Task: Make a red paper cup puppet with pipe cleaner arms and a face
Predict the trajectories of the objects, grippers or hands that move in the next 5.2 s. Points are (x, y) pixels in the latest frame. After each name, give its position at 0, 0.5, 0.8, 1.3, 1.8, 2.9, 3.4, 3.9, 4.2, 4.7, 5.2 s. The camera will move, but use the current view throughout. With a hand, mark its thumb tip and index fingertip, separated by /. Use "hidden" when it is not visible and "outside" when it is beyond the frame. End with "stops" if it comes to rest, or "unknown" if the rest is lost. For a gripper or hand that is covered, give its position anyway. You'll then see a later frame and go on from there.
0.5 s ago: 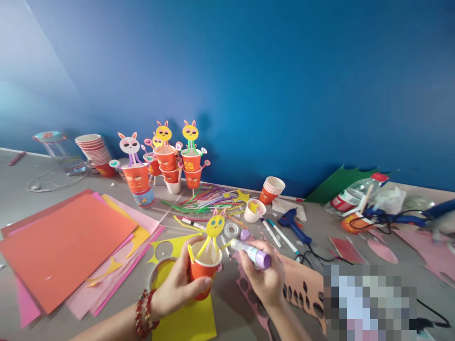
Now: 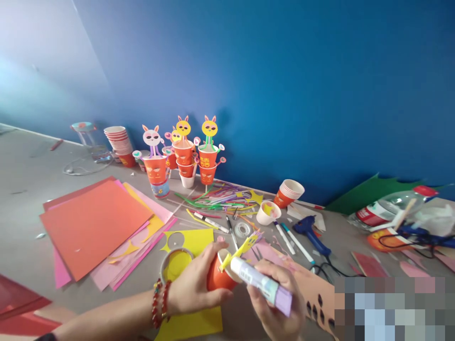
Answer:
red paper cup puppet with yellow face and yellow arms: (222, 271) (223, 271) (222, 272) (221, 266) (221, 267) (214, 265) (211, 265) (211, 262) (213, 260) (189, 233) (163, 217)
purple and white glue stick: (262, 284) (258, 291) (258, 291) (262, 284) (252, 276) (286, 267) (273, 258) (286, 240) (284, 242) (271, 238) (268, 239)
left hand: (231, 297)/(228, 244) (230, 295)/(229, 246) (229, 294)/(228, 245) (228, 288)/(227, 242) (229, 290)/(228, 244) (217, 266)/(220, 233) (212, 265)/(217, 234) (208, 258)/(211, 227) (211, 257)/(216, 226) (190, 243)/(190, 207) (164, 225)/(164, 198)
right hand: (253, 281)/(258, 268) (246, 286)/(253, 273) (246, 287)/(253, 274) (253, 280)/(260, 264) (245, 279)/(249, 263) (276, 259)/(278, 260) (270, 250)/(271, 253) (282, 239)/(284, 237) (296, 236)/(284, 236) (272, 241)/(275, 225) (265, 243)/(268, 225)

